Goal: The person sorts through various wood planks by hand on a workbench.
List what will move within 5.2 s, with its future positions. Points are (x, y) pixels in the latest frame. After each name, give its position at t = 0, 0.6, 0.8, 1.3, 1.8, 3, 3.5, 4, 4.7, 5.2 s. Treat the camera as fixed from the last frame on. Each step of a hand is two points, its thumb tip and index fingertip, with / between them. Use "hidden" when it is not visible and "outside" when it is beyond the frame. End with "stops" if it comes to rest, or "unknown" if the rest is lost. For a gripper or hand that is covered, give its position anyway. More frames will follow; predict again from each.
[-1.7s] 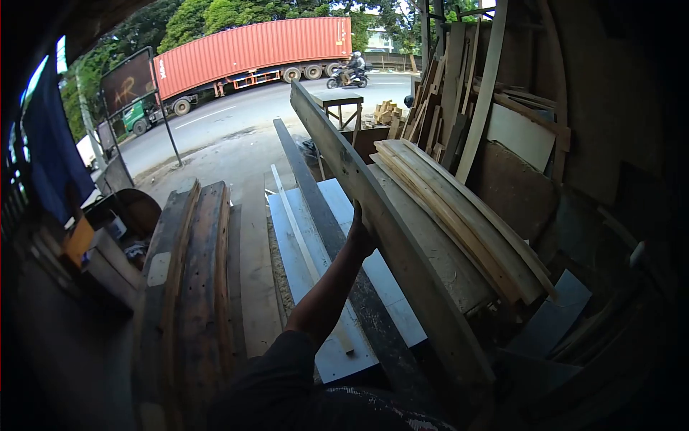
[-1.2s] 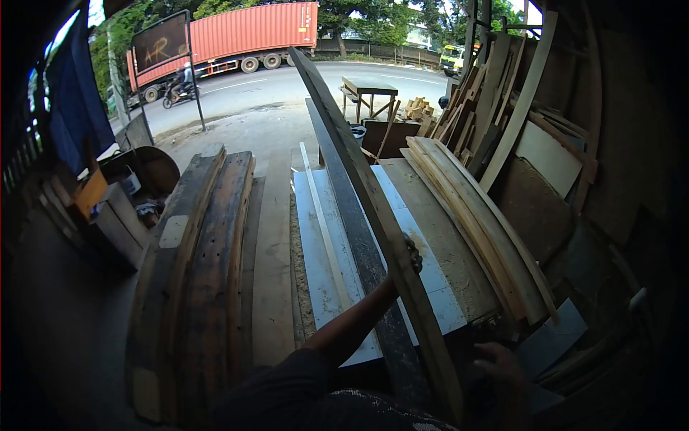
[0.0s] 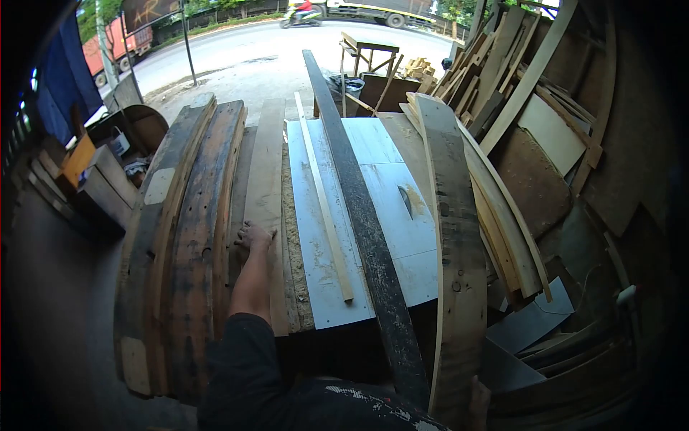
pale wood plank with dark stains: (459, 232) (477, 329) (473, 352) (465, 350) (466, 352) (511, 272) (501, 196) (496, 189) stops
dark weathered plank with orange patches: (197, 224) (197, 224) (197, 224) (197, 224) (197, 224) (197, 224) (197, 224) (197, 224) (209, 234) (227, 232)
thin flat tan board: (264, 205) (276, 223) stops
left hand: (273, 232)/(243, 221) (276, 276)/(247, 267) (267, 283)/(241, 277) (460, 388)/(448, 372) (463, 403)/(462, 388) (515, 289)/(512, 292) (378, 356)/(381, 352) outside/(288, 424) (192, 413)/(180, 399) (203, 423)/(198, 405)
right hand: (474, 378)/(467, 390) (484, 417)/(483, 426) outside outside outside (533, 425)/(530, 415) (557, 312)/(548, 309) (500, 383)/(492, 381) outside/(317, 412) (228, 408)/(234, 400)

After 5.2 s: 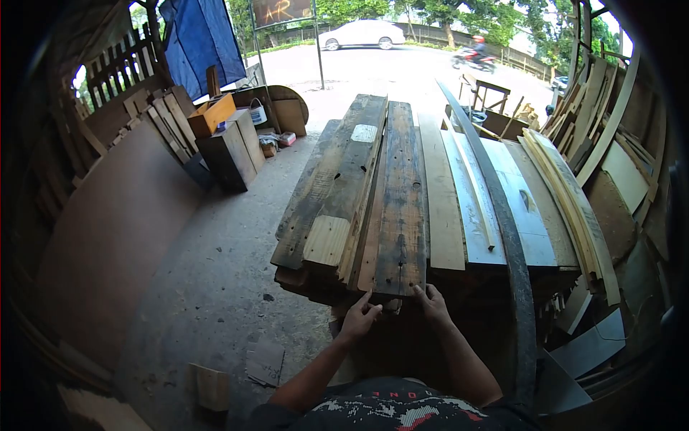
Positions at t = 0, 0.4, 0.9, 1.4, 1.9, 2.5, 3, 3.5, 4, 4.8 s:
dark weathered plank with orange patches: (401, 189) (404, 199) (406, 206) (407, 206) (402, 202) (400, 203) (410, 202) (401, 159) (415, 172) (471, 244)
left hand: (378, 306)/(373, 293) (355, 330)/(362, 331) (380, 313)/(387, 314) (384, 314)/(388, 311) (400, 333)/(405, 325) (399, 333)/(406, 328) (390, 304)/(397, 298) (415, 229)/(415, 211) (402, 240)/(415, 242) (460, 215)/(464, 229)
right hand: (417, 287)/(416, 288) (417, 306)/(414, 310) (418, 317)/(411, 315) (418, 318)/(409, 319) (396, 331)/(415, 330) (390, 331)/(413, 330) (442, 314)/(431, 316) (463, 254)/(449, 244) (478, 254)/(458, 266) (561, 428)/(577, 410)

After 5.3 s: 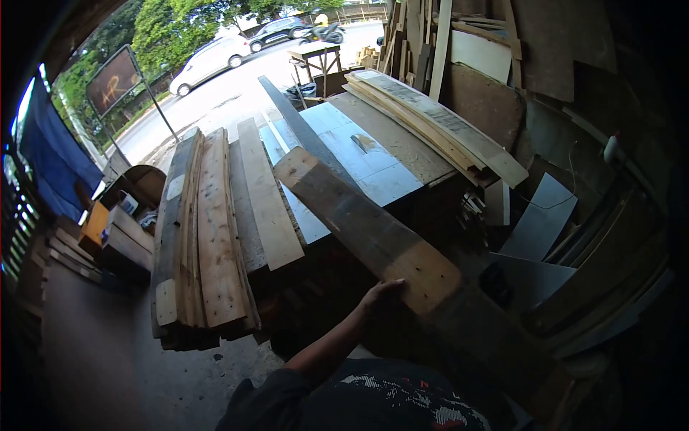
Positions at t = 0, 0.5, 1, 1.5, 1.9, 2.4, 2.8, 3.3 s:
dark weathered plank with orange patches: (420, 275) (477, 284) (465, 284) (459, 283) (454, 282) (447, 270) (438, 282) (439, 267)
left hand: (399, 282)/(405, 278) (465, 282)/(467, 285) (455, 278)/(455, 292) (452, 261)/(444, 266) (462, 263)/(463, 245) (447, 250)/(449, 233) (393, 235)/(393, 223) (482, 282)/(475, 279)

